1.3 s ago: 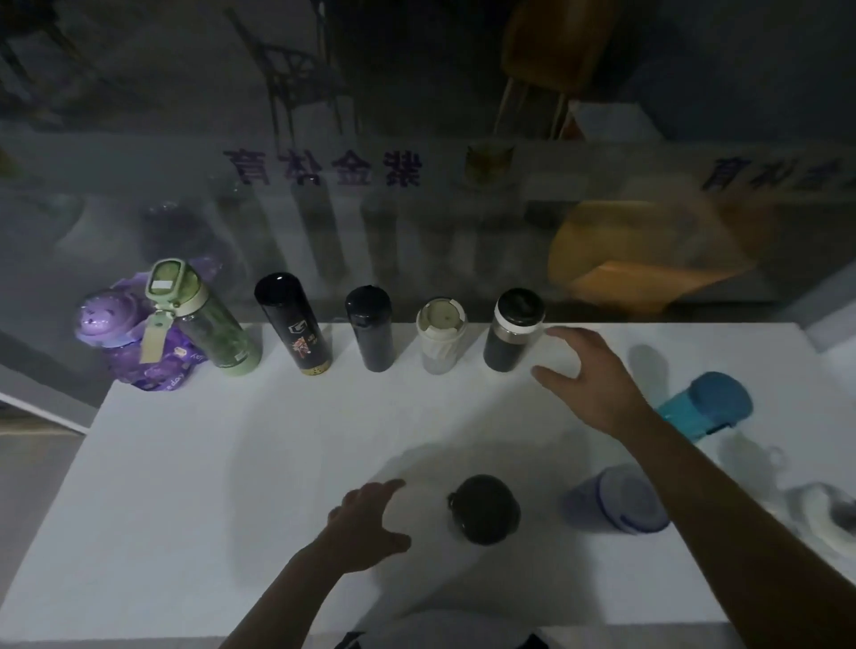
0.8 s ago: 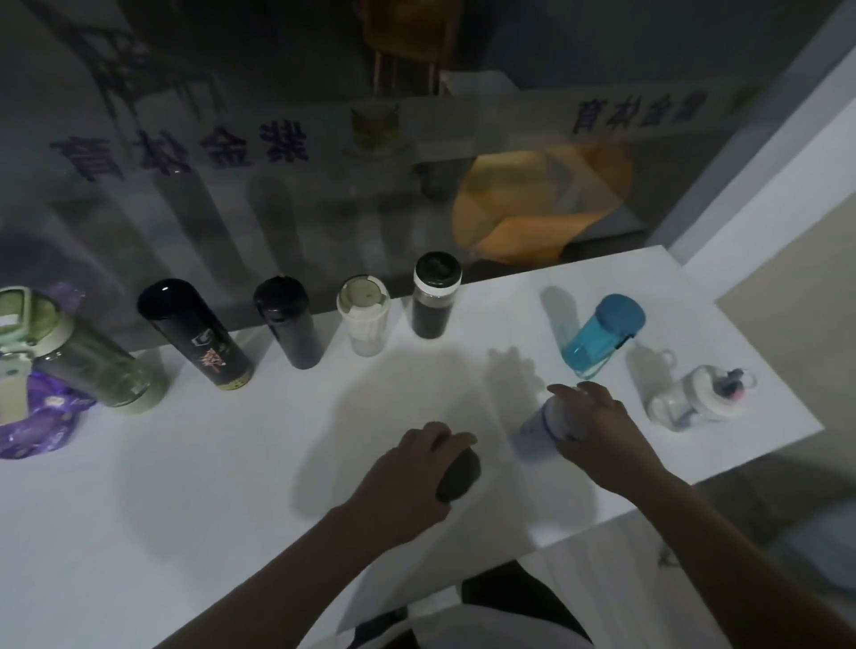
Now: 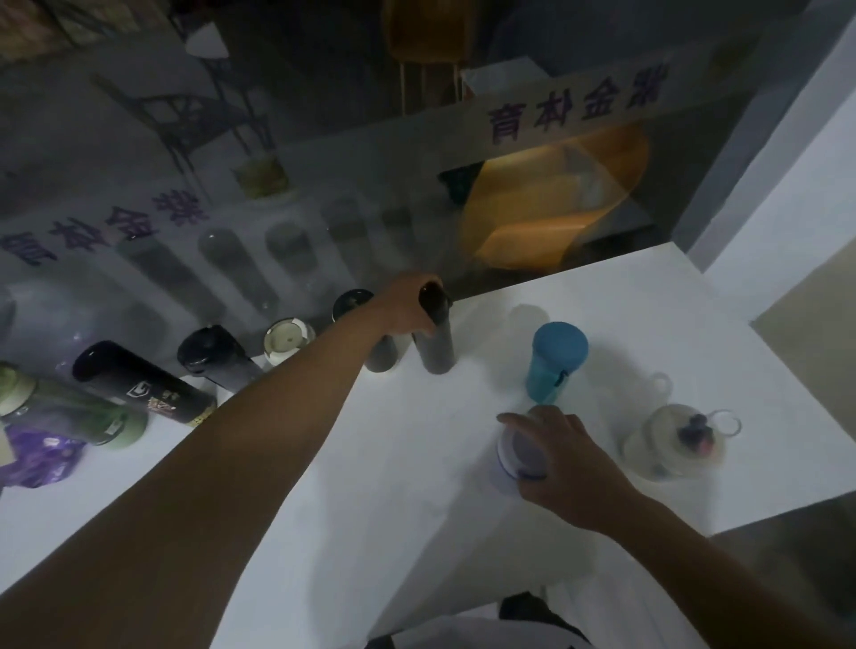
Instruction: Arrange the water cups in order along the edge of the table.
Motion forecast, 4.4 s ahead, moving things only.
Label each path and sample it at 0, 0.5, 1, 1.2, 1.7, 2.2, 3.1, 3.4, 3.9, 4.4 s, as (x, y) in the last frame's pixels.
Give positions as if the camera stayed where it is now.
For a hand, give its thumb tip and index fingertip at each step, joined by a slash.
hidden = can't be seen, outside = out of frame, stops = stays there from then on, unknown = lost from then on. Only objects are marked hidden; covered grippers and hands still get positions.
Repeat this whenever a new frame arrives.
black lidded tumbler: (433, 332) (441, 315) (435, 309) stops
translucent lavender bottle with blue band: (519, 455) (518, 459) (499, 412) (501, 311) (508, 298) (511, 295) stops
teal bottle with strap: (554, 361) (554, 361) (554, 361) (554, 361) (554, 361) (554, 361) (562, 362) (587, 339) (601, 287) (603, 287)
left hand: (436, 334)/(444, 300) (444, 312)/(449, 279) (434, 396)/(409, 332) (428, 490)/(406, 423) (434, 504)/(412, 452) (431, 507)/(413, 449) (585, 372)/(578, 319) (605, 336)/(610, 295) (620, 281)/(629, 245) (630, 284)/(620, 224)
right hand: (519, 476)/(501, 413) (507, 483)/(505, 411) (495, 417)/(494, 353) (491, 315)/(498, 258) (497, 296)/(499, 252) (512, 286)/(521, 243) (681, 471)/(654, 405) (719, 436)/(680, 369) (734, 416)/(720, 344) (737, 394)/(720, 334)

